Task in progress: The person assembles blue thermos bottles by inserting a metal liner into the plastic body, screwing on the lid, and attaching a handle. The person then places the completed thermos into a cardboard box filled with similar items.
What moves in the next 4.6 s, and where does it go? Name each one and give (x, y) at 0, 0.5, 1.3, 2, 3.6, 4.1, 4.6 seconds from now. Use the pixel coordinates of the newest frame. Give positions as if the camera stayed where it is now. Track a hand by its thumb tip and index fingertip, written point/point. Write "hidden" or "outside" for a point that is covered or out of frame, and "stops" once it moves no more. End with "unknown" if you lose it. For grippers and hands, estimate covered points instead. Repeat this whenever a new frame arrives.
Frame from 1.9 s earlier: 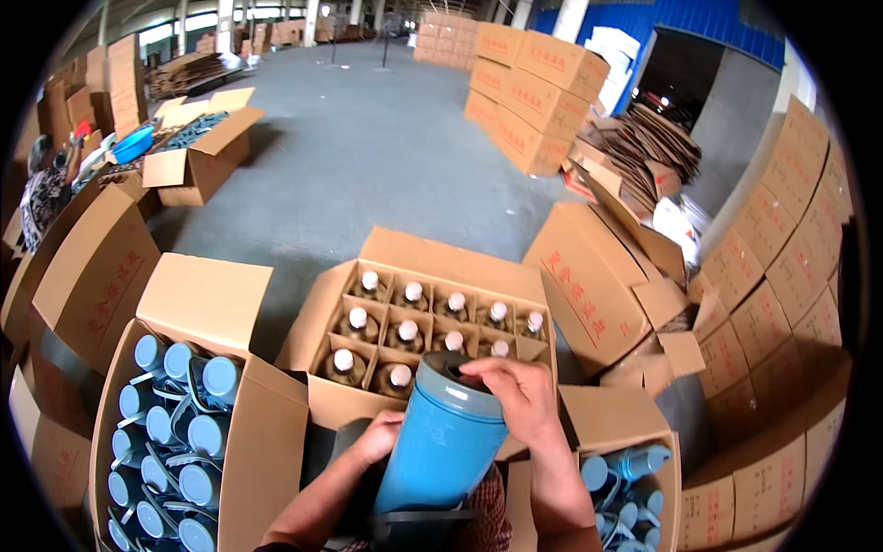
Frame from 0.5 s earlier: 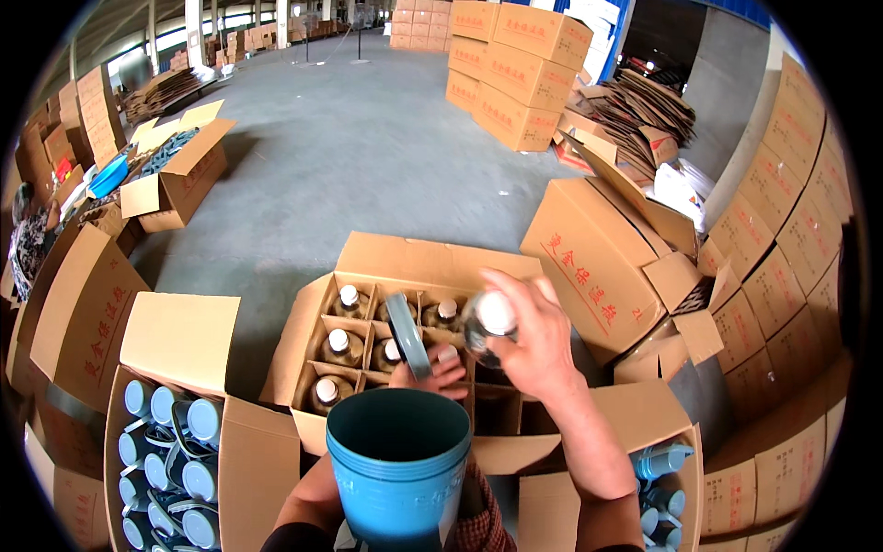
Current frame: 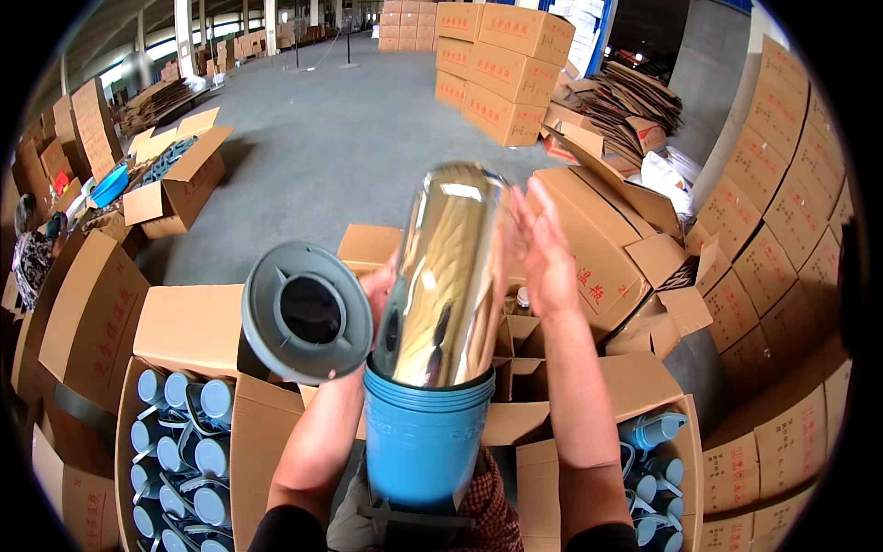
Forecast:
blue plastic thermos body: (426, 439) (437, 447) (442, 473) (426, 466) (427, 454) (437, 475) (470, 503)
grey round thermos lid: (308, 312) (363, 298) (457, 390) (436, 391) (442, 380) (448, 406) (511, 465)
shiny thermos liner: (444, 280) (442, 391) hidden hidden hidden hidden hidden
left hand: (339, 274)/(372, 276) (326, 284)/(361, 282) (424, 481)/(452, 394) (424, 454)/(418, 395) (415, 397)/(412, 387) (362, 342)/(404, 347) (462, 417)/(486, 437)
right hand: (538, 216)/(530, 183) (468, 390)/(430, 360) (546, 404)/(510, 373) (472, 383)/(469, 379) (526, 330)/(455, 325) (539, 399)/(479, 409) (505, 469)/(526, 449)

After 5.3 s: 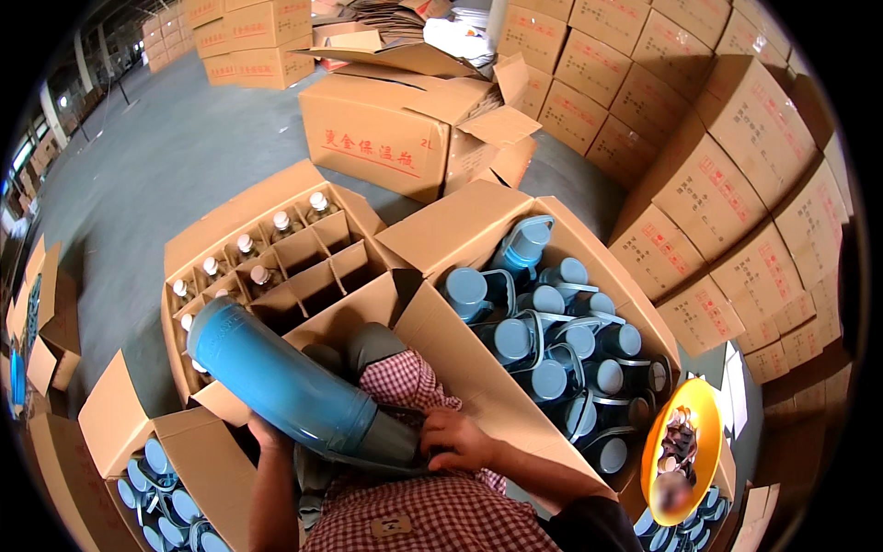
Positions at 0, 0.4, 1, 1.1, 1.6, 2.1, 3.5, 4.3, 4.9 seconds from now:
blue plastic thermos body: (297, 393) (462, 290) (592, 292) (579, 293) (524, 264) (497, 266) stops
grey round thermos lid: (211, 328) (356, 207) (530, 241) (513, 256) hidden hidden hidden hidden hidden
blue plastic thermos body: (466, 291) (466, 291) (466, 291) (466, 291) (466, 291) (464, 284) (306, 385) (177, 400) (174, 378)
grey round thermos lid: hidden hidden hidden hidden hidden hidden (285, 287) (142, 341) (134, 310)
left hand: (254, 391)/(269, 375) (370, 289)/(394, 292) (513, 320)/(497, 299) (500, 313)/(483, 293) (499, 319)/(491, 293) (489, 318)/(484, 299) (282, 351)/(304, 348) (166, 364)/(137, 350) (99, 329)/(112, 320)
right hand: (427, 473)/(426, 450) (618, 397)/(591, 384) (708, 353)/(688, 365) (692, 314)/(678, 333) (533, 241)/(552, 249) (508, 310)/(498, 299) (248, 283)/(245, 241) (132, 277)/(134, 270) (193, 284)/(190, 283)

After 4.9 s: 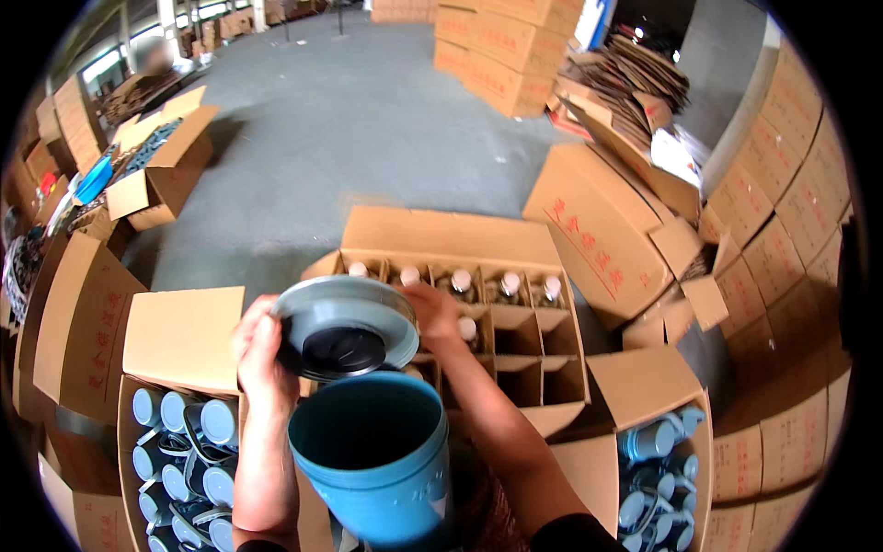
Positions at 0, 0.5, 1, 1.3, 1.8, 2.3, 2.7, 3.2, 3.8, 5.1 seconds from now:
blue plastic thermos body: (379, 469) (379, 469) (379, 469) (379, 469) (478, 502) (487, 529) (496, 538) (483, 535) outside (465, 519)
grey round thermos lid: (345, 327) (371, 323) (290, 280) (272, 412) (376, 296) (504, 432) (507, 450) (491, 445) (506, 465) (475, 429)
shiny thermos liner: (466, 333) (453, 329) (416, 286) (492, 349) (477, 451) hidden hidden hidden hidden hidden
left hand: (267, 319)/(288, 306) (349, 342)/(376, 331) (360, 264)/(414, 244) (303, 377)/(372, 366) (316, 297)/(345, 278) (477, 503)/(490, 439) (473, 541)/(495, 450) (484, 506)/(476, 442) outside/(479, 479) (491, 480)/(463, 458)
right hand: (398, 300)/(392, 293) (457, 331)/(456, 298) (448, 406)/(373, 386) (582, 272)/(530, 177) (514, 442)/(462, 410) (595, 392)/(532, 392) (603, 478)/(556, 421) (538, 452)/(542, 423) (598, 472)/(558, 429) (551, 378)/(468, 393)

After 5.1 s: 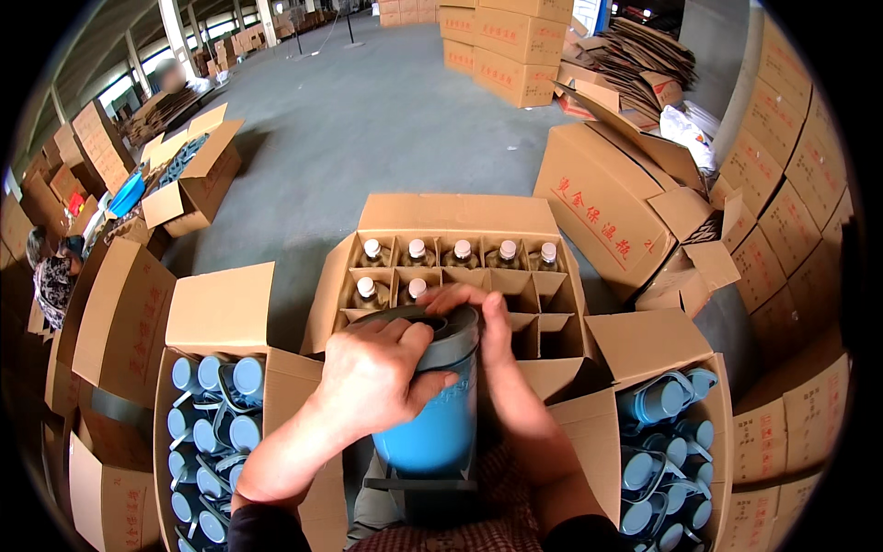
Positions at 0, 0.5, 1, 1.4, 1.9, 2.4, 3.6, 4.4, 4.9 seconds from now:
blue plastic thermos body: (430, 421) (430, 423) (440, 409) (434, 422) (446, 509) (473, 445) (681, 465) (643, 395) (651, 398)
grey round thermos lid: (436, 333) (449, 330) (461, 329) (438, 346) (446, 467) (485, 351) (633, 417) hidden hidden
left hand: (448, 376)/(418, 347) (457, 362)/(440, 325) (458, 347)/(441, 339) (380, 343)/(411, 342) (466, 370)/(492, 372) (432, 388)/(448, 390) (625, 446)/(640, 459) (617, 449)/(617, 457) (592, 441)/(594, 441)
right hand: (501, 293)/(440, 315) (494, 287)/(446, 309) (524, 273)/(448, 273) (501, 341)/(466, 340) (502, 464)/(444, 488) (583, 411)/(565, 354) (728, 514)/(755, 483) (650, 383)/(649, 366) (625, 454)/(642, 408)

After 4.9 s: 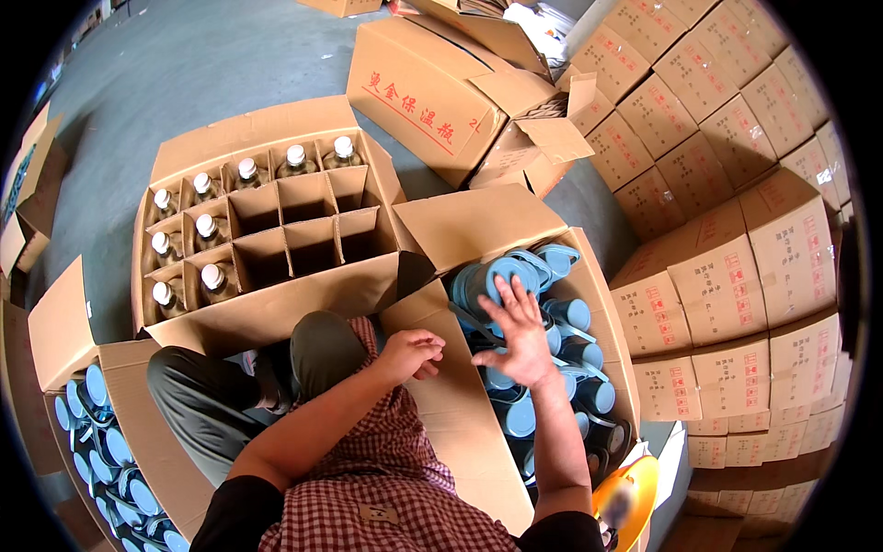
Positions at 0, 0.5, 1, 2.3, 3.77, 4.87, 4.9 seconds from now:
blue plastic thermos body: (494, 287) (508, 284) (471, 296) hidden hidden hidden hidden
left hand: (438, 346)/(442, 344) (433, 348)/(436, 344) (421, 344)/(425, 339) (207, 341)/(207, 341) unknown
right hand: (480, 355)/(484, 300) (549, 306)/(544, 306) (507, 317)/(498, 304) (188, 492)/(163, 464) (203, 410)/(204, 407) (278, 323)/(279, 326) (283, 318)/(285, 321)

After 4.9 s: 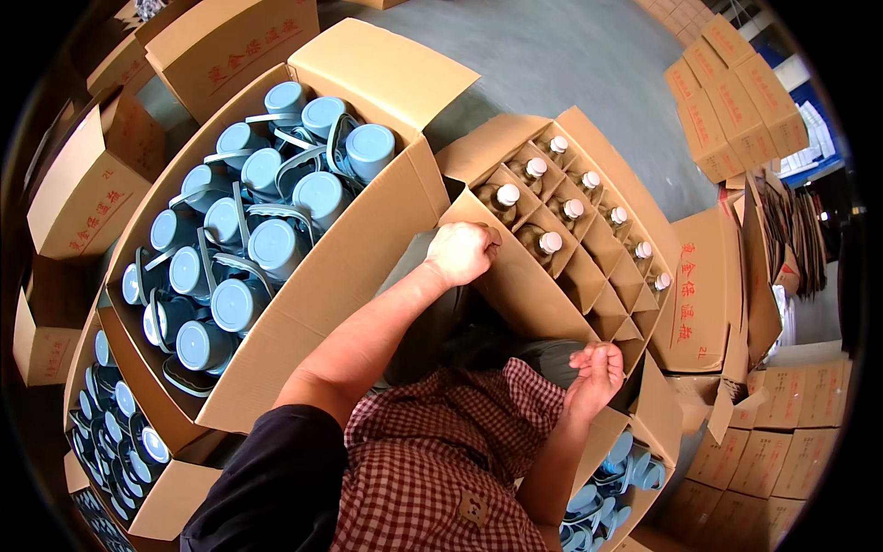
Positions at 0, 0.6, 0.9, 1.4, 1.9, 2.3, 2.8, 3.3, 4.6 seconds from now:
left hand: (492, 250)/(492, 247) (490, 249)/(491, 247) (489, 250)/(488, 248) (490, 257)/(488, 252) (481, 258)/(477, 256) (459, 367)/(456, 355) (487, 259)/(496, 231) (364, 342)/(369, 328) (273, 271)/(266, 264)
right hand: (601, 347)/(597, 349) (667, 417)/(664, 408) (657, 436)/(655, 436) (623, 455)/(631, 456) (579, 408)/(603, 385) (532, 390)/(540, 392) (539, 412)/(546, 409) (607, 402)/(616, 393) (562, 347)/(566, 344)

